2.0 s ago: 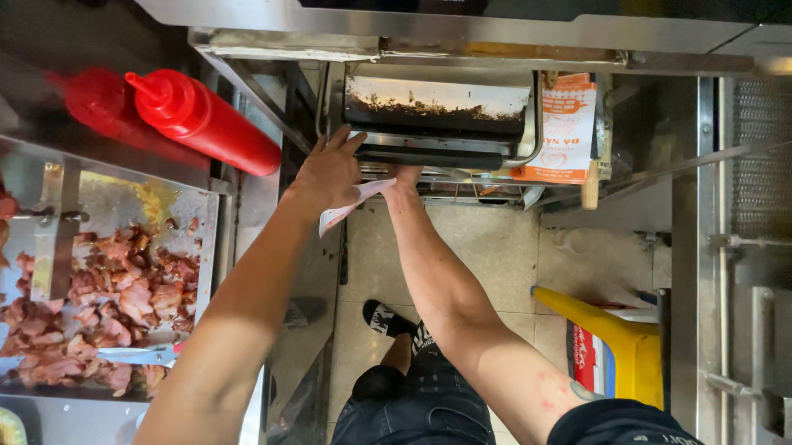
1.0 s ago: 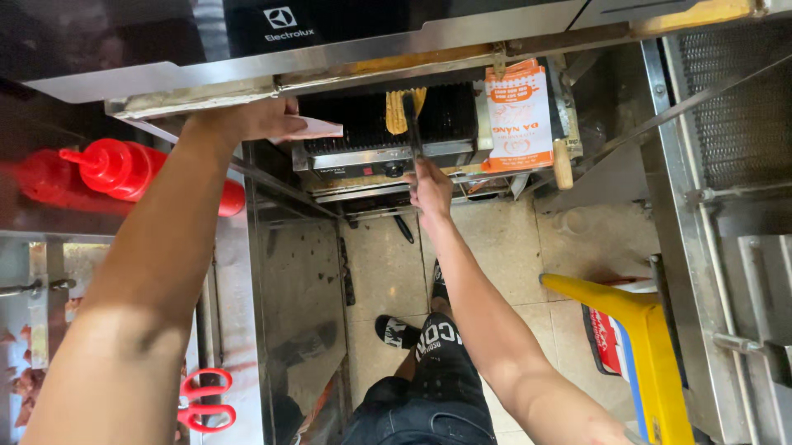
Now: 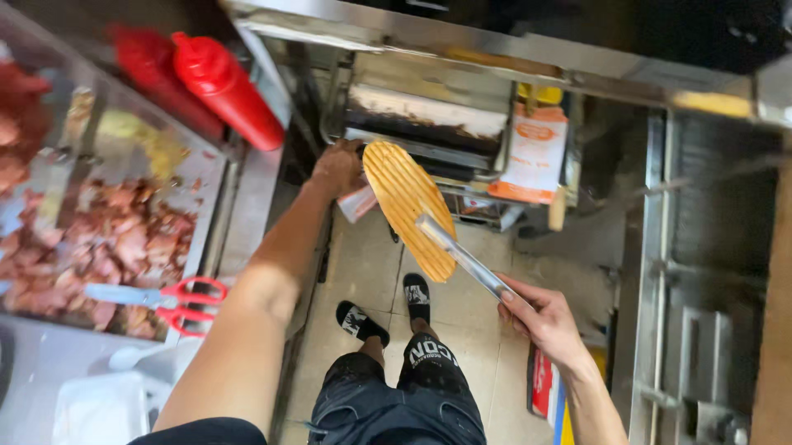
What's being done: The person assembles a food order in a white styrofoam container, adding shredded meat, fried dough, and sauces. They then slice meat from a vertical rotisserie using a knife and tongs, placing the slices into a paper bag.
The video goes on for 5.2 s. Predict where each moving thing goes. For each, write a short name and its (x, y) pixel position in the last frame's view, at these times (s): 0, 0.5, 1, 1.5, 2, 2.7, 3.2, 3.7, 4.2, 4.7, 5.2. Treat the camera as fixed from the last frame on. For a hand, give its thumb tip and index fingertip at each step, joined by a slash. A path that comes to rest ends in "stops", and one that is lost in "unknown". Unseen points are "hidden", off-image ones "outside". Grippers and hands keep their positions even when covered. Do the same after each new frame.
white and orange paper bag: (358, 201) outside outside outside outside outside outside outside outside outside outside
toasted flat baguette: (410, 208) (168, 374) outside outside outside outside outside outside hidden hidden hidden
metal tongs: (470, 263) (329, 276) (207, 337) (128, 345) (158, 254) stops
sandwich press lid: (423, 114) (414, 127) stops
plastic bag with white styrofoam container: (109, 405) (109, 405) (109, 405) (109, 405) (109, 405) (102, 396) (69, 416) outside outside outside outside
left hand: (360, 183)/(353, 169) outside outside outside outside outside outside outside outside outside outside/(77, 444)
right hand: (504, 296)/(491, 277) (350, 341)/(324, 323) outside/(148, 432) (102, 435)/(105, 415) outside outside outside outside outside outside/(61, 435) (162, 307)/(175, 286)

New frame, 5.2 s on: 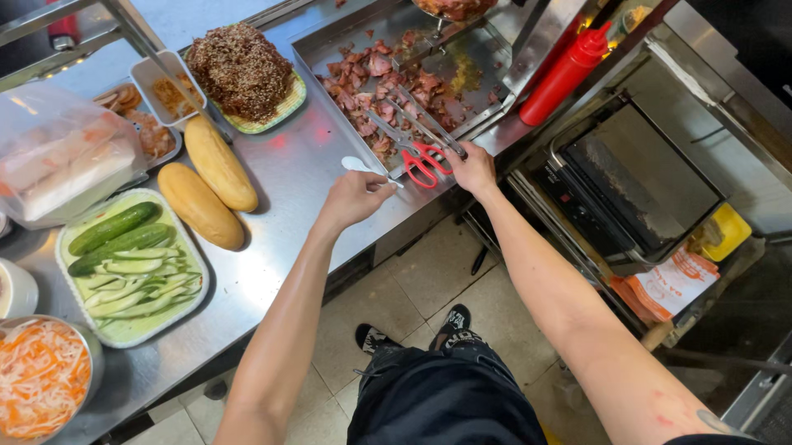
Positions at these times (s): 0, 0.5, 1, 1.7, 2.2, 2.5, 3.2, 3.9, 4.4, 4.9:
metal tongs: (427, 124) (516, 147) (599, 225) (539, 181) (459, 108) (423, 70) outside outside outside outside
long knife with wooden handle: hidden (765, 288) (747, 274) outside (615, 301) (572, 95) outside outside outside outside
left hand: (394, 186)/(384, 182) (556, 179)/(553, 186) (640, 258)/(623, 255) (570, 214)/(561, 222) (458, 147)/(467, 160) (423, 107)/(434, 112) outside outside outside outside
right hand: (449, 152)/(457, 147) (577, 214)/(553, 213) (668, 306)/(676, 316) (677, 346)/(676, 367) (558, 378)/(571, 375) (524, 244)/(529, 236) outside (541, 2)/outside outside (515, 11)/outside

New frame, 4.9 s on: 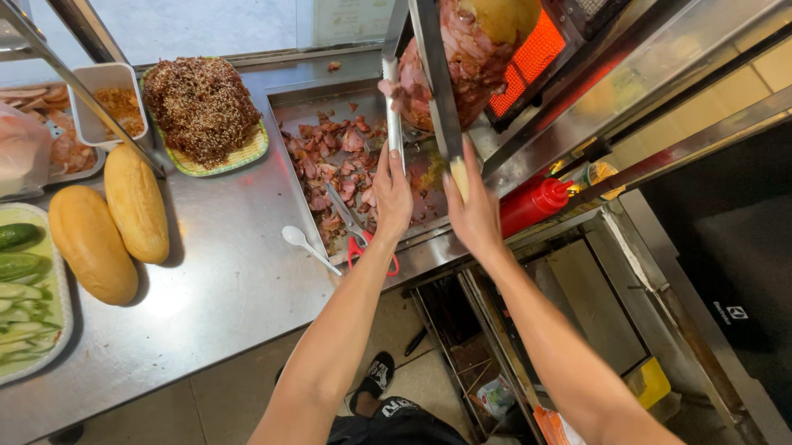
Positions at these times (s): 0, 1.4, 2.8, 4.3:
metal tongs: (394, 115) (389, 158) (401, 89) (376, 143)
long knife with wooden handle: (437, 87) (430, 151) (467, 92) (435, 153)
left hand: (395, 153)/(393, 140) (397, 187)/(393, 182) (397, 121)/(387, 109) (369, 170)/(384, 167)
right hand: (448, 186)/(472, 144) (488, 258)/(493, 209) (475, 202)/(500, 157) (473, 251)/(486, 207)

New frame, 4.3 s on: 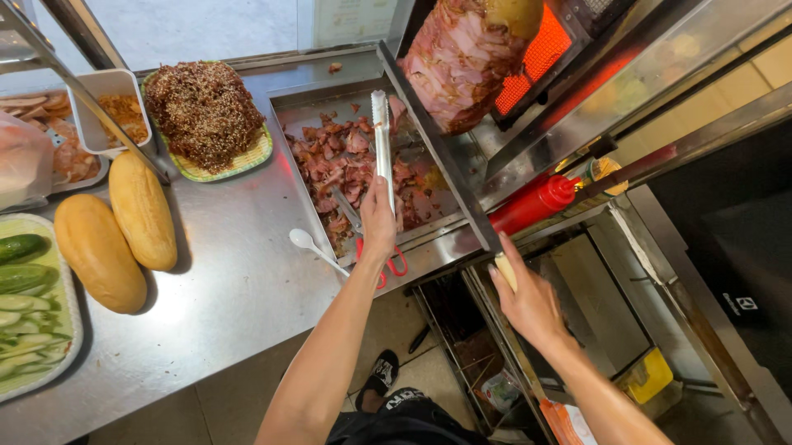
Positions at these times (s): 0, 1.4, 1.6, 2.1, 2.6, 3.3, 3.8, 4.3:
metal tongs: (384, 151) (406, 72) (402, 73) (398, 93) (393, 114) (386, 138) (367, 172) (406, 74)
long knife with wooden handle: (444, 161) (476, 72) (458, 32) (443, 90) (425, 94) (428, 149) (432, 116) (485, 83)
left hand: (378, 178)/(391, 174) (404, 107)/(394, 98) (400, 110)/(394, 98) (394, 127)/(392, 114) (391, 143)/(389, 129) (376, 166)/(392, 177) (364, 190)/(361, 185) (396, 119)/(392, 109)
right hand: (485, 259)/(498, 214) (480, 179)/(507, 134) (469, 143)/(493, 96) (468, 204)/(491, 159) (452, 211)/(472, 169) (457, 249)/(472, 208) (466, 239)/(485, 200) (496, 190)/(524, 147)

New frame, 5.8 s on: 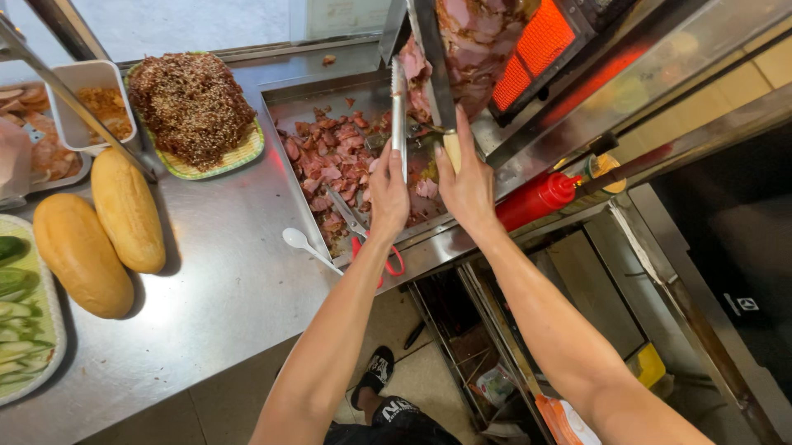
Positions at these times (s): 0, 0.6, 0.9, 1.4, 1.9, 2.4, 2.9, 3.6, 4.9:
metal tongs: (398, 116) (381, 136) (381, 145) (374, 153) (387, 158) (358, 171) (405, 88) (411, 54) (404, 98)
long knife with wooden handle: (434, 68) (429, 142) (414, 115) (432, 166) (445, 143) (403, 137) (508, 70) (478, 83) (453, 92)
left hand: (390, 148)/(389, 132) (373, 164)/(385, 158) (371, 175)/(389, 179) (362, 183)/(374, 175) (374, 186)/(388, 200) (358, 204)/(370, 205) (395, 130)/(399, 120) (402, 97)/(403, 84) (401, 134)/(402, 121)
right hand: (445, 170)/(468, 128) (459, 250)/(478, 207) (444, 225)/(461, 184) (471, 285)/(485, 247) (483, 275)/(499, 233) (452, 251)/(462, 211) (504, 185)/(541, 139) (489, 199)/(516, 153) (471, 213)/(495, 167)

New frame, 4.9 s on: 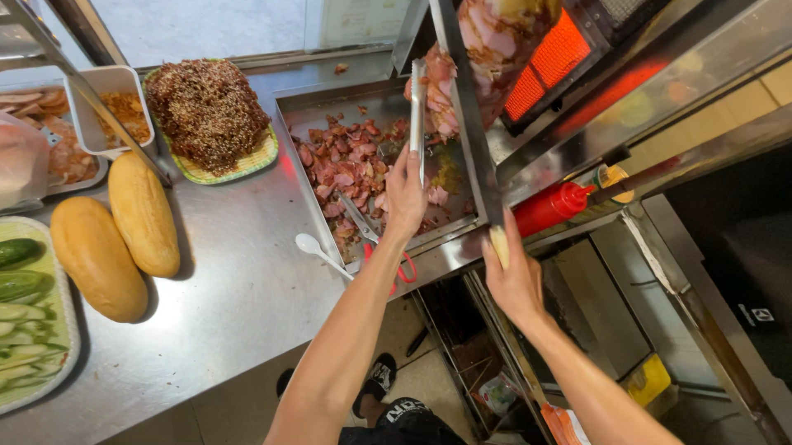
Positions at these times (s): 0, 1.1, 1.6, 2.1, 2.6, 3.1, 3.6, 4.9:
metal tongs: (417, 119) (394, 149) (397, 147) (435, 83) (429, 90) (423, 106) (416, 122) (393, 195)
long knife with wooden handle: (468, 117) (444, 194) (526, 108) (507, 53) (476, 62) (479, 85) (470, 141) (431, 150)
left hand: (412, 153)/(414, 140) (386, 176)/(404, 188) (398, 171)/(396, 168) (429, 127)/(420, 111) (423, 136)/(419, 119) (418, 147)/(421, 133) (412, 155)/(411, 142) (393, 226)/(391, 219)
right hand: (479, 235)/(505, 193) (478, 291)/(492, 250) (515, 228)/(551, 190) (500, 155)/(537, 109) (483, 164)/(514, 120) (487, 191)/(512, 147) (483, 255)/(507, 215) (470, 274)/(486, 238)

